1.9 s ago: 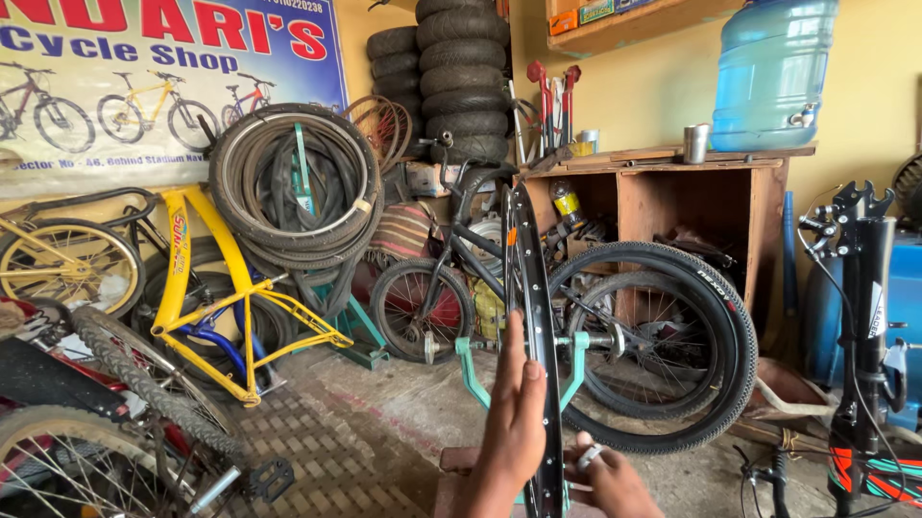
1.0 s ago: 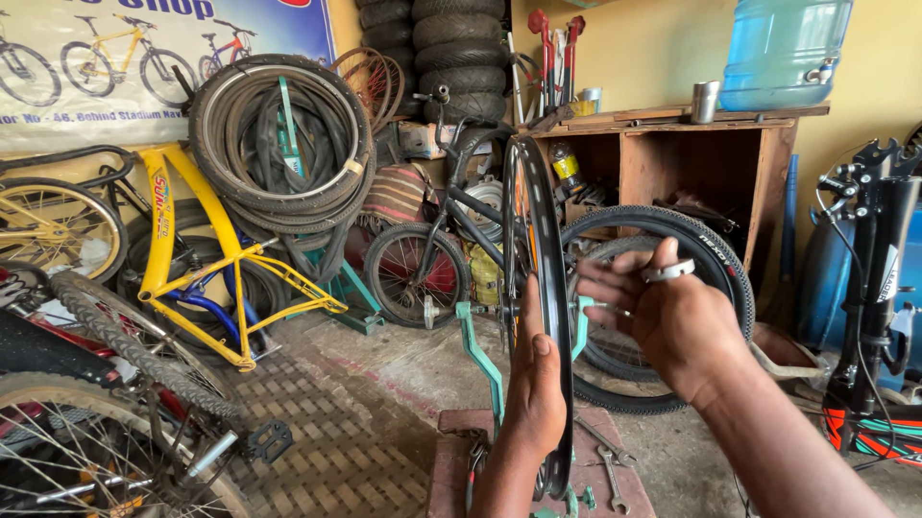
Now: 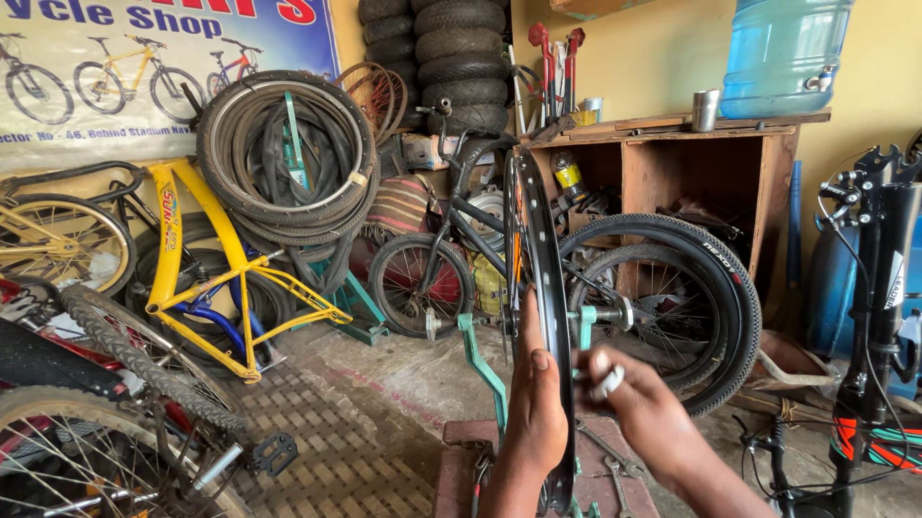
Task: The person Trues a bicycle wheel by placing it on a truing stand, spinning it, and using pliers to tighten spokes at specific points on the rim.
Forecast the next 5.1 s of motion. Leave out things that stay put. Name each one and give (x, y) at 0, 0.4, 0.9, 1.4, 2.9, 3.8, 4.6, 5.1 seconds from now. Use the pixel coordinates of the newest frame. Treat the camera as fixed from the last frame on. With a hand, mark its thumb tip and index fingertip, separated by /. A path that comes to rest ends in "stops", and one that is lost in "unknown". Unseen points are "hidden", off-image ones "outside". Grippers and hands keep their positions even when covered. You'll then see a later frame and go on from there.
round silver spoke wrench: (608, 383) (598, 473) (591, 497) (591, 471) (611, 313) (609, 307) (612, 309) (615, 314)
left hand: (535, 354)/(528, 295) (544, 357)/(534, 292) (543, 360)/(537, 291) (526, 369)/(531, 289) (510, 393)/(532, 401) (497, 366)/(507, 362) (515, 395)/(508, 406) (519, 377)/(519, 379)
right hand: (596, 361)/(569, 370) (584, 455)/(568, 464) (575, 488)/(567, 479) (587, 474)/(575, 475) (621, 259)/(579, 219) (618, 253)/(575, 220) (621, 256)/(572, 220) (625, 256)/(572, 224)

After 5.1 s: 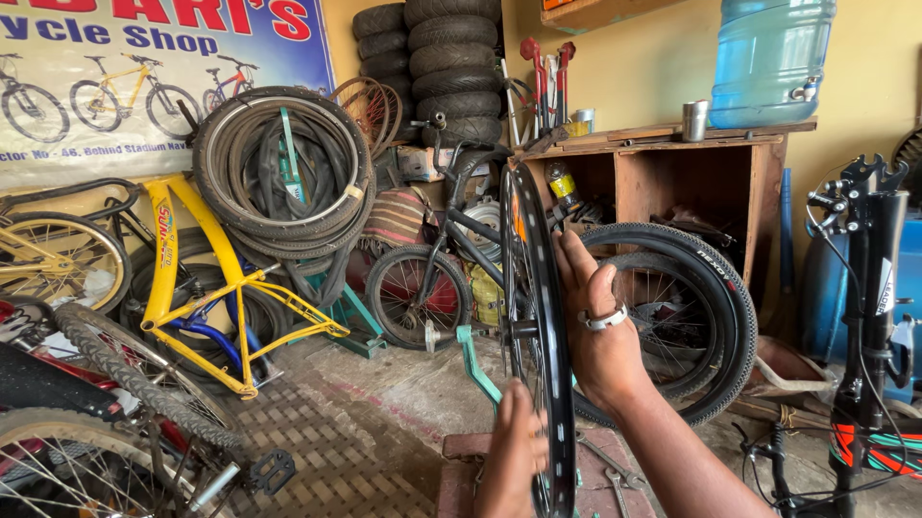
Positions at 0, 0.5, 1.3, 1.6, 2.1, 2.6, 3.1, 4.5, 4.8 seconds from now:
round silver spoke wrench: (605, 319) (608, 364) (592, 396) (588, 406) (658, 365) (632, 383) (599, 406) (585, 422) (593, 415)
left hand: (514, 384)/(515, 386) (509, 312)/(510, 267) (520, 313)/(520, 260) (518, 316)/(517, 263) (522, 321)/(521, 264) (521, 321)/(525, 264) (519, 320)/(518, 268) (496, 356)/(517, 283) (520, 360)/(516, 304)
right hand: (612, 263)/(562, 232) (612, 319)/(574, 303) (566, 438)/(564, 438) (588, 382)/(550, 403) (665, 316)/(594, 312) (632, 331)/(561, 336) (588, 362)/(543, 368) (580, 387)/(555, 404) (586, 380)/(557, 399)

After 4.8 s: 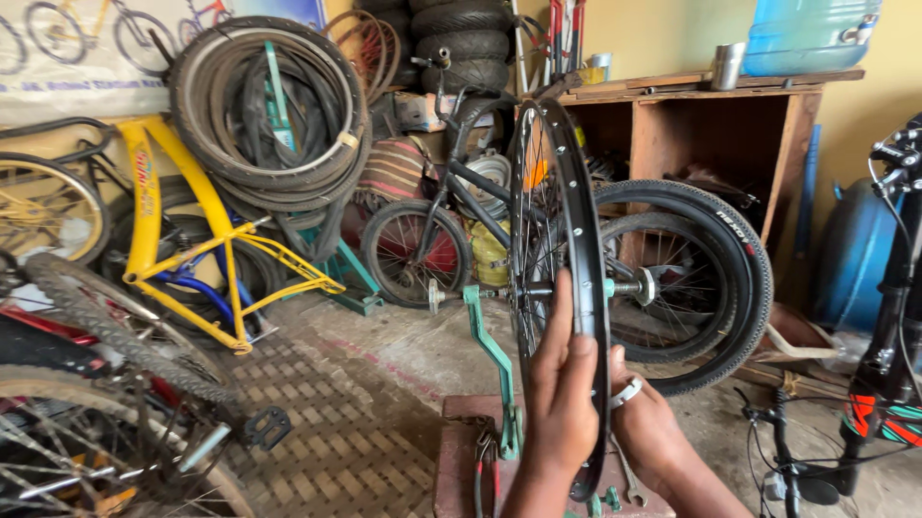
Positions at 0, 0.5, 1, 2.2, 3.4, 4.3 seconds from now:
black bicycle wheel with orange reflectors: (558, 292) (577, 299) (576, 300) (633, 283) (645, 330) (625, 348)
round silver spoke wrench: (625, 393) hidden hidden outside hidden hidden
left hand: (577, 338)/(565, 274) (613, 315)/(585, 258) (620, 321)/(596, 257) (610, 313)/(607, 253) (736, 374)/(634, 265) (651, 244)/(642, 287)
right hand: (620, 356)/(585, 375) (654, 404)/(638, 400) (645, 397)/(636, 390) outside outside/(470, 500) (889, 365)/(853, 352)

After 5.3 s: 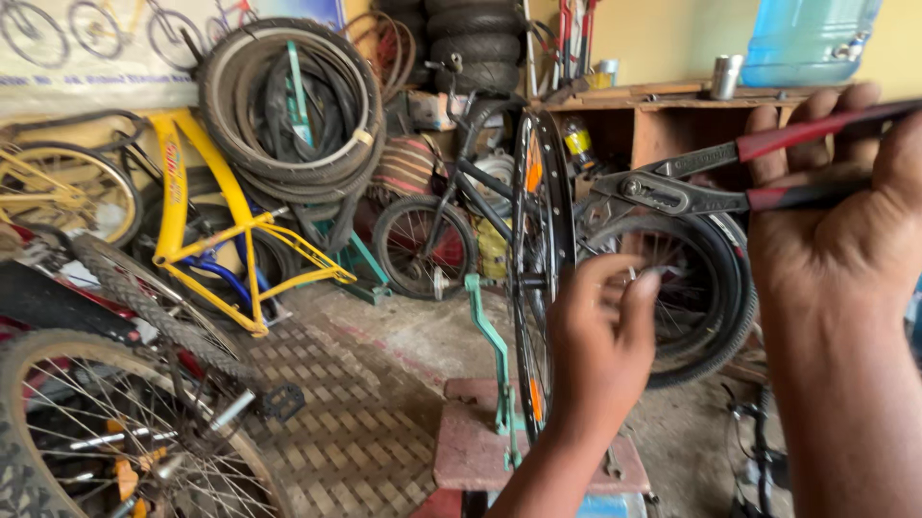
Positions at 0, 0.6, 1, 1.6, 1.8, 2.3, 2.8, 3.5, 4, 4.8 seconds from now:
black bicycle wheel with orange reflectors: (542, 281) (526, 274) (528, 277) (524, 280) (523, 279) (526, 281) (527, 283) (523, 285) (524, 286) (530, 287)
red and black handled pliers: (728, 176) (603, 136) (590, 132) (573, 105) (578, 107) (573, 109) (545, 115) (514, 122) (498, 121) (486, 120)
left hand: (651, 280)/(633, 263) (555, 257)/(527, 216) (565, 250)/(528, 217) (522, 224)/(529, 199) (525, 209)/(529, 188) (524, 206)/(535, 203) (522, 212)/(534, 215) (518, 214)/(532, 223) (520, 208)/(538, 226) (517, 209)/(528, 230)
right hand: outside/(871, 95) (678, 67)/(696, 9) (649, 65)/(654, 15) outside outside outside outside outside outside/(469, 1) outside/(431, 25)

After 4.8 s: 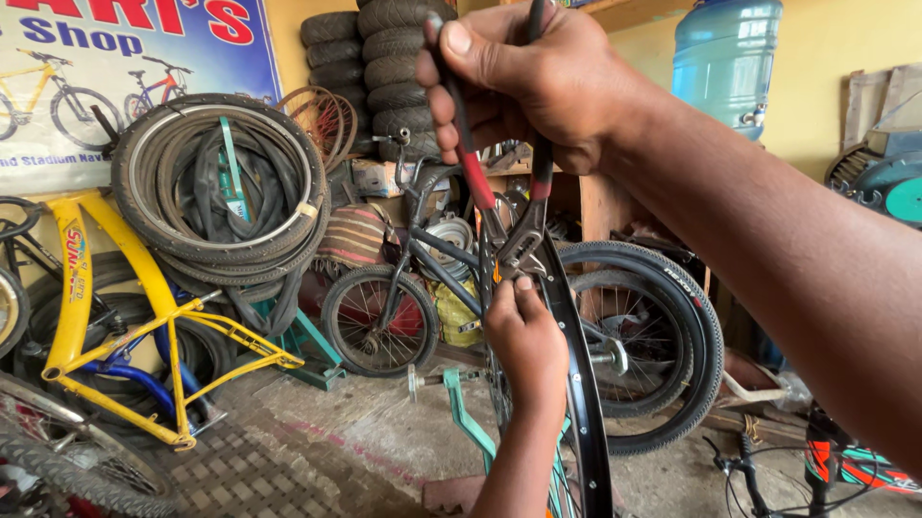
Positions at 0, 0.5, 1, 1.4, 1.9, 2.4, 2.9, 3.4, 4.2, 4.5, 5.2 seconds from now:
black bicycle wheel with orange reflectors: (545, 371) (542, 367) (558, 366) (562, 370) (578, 372) (576, 367) (591, 353) (598, 359) (588, 361) (562, 367) (549, 370)
red and black handled pliers: (510, 187) (611, 200) (735, 215) outside outside outside outside (816, 475) outside stops
left hand: (522, 280)/(535, 302) (578, 307)/(521, 257) (591, 310)/(535, 259) (576, 309)/(543, 280) (577, 295)/(539, 251) (613, 299)/(545, 246) (625, 283)/(552, 221) (626, 290)/(560, 225) (626, 344)/(558, 268) (619, 351)/(535, 271) (612, 360)/(528, 274)

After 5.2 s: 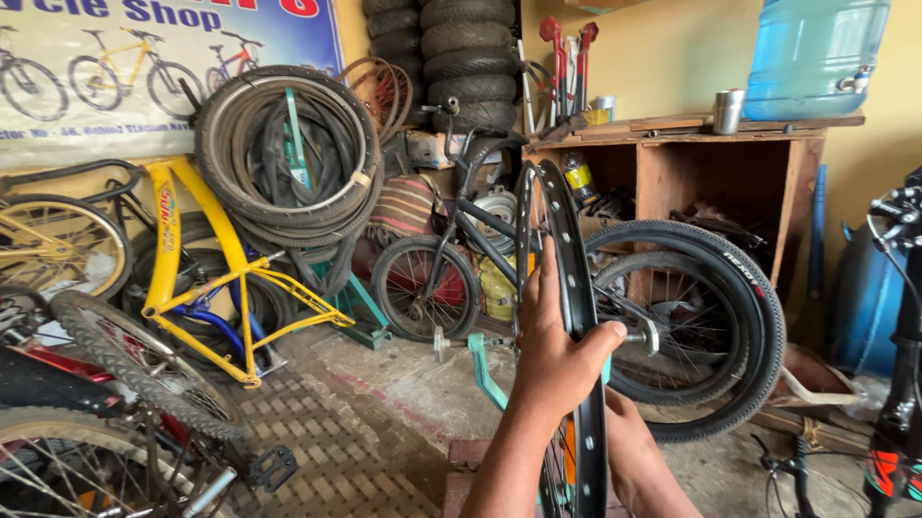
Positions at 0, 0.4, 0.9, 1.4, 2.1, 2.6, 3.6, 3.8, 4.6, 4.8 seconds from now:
left hand: (616, 331)/(540, 242) (613, 327)/(537, 237) (621, 325)/(544, 233) (622, 329)/(547, 239) (618, 329)/(542, 241) (616, 335)/(538, 244) (628, 346)/(549, 251) (636, 362)/(552, 262) (621, 400)/(566, 322) (636, 401)/(566, 313)
right hand: (579, 395)/(567, 396) (557, 446)/(556, 422) (561, 453)/(566, 448) (566, 442)/(562, 432) (624, 366)/(603, 355) (570, 425)/(558, 422) (543, 434)/(539, 437) stops

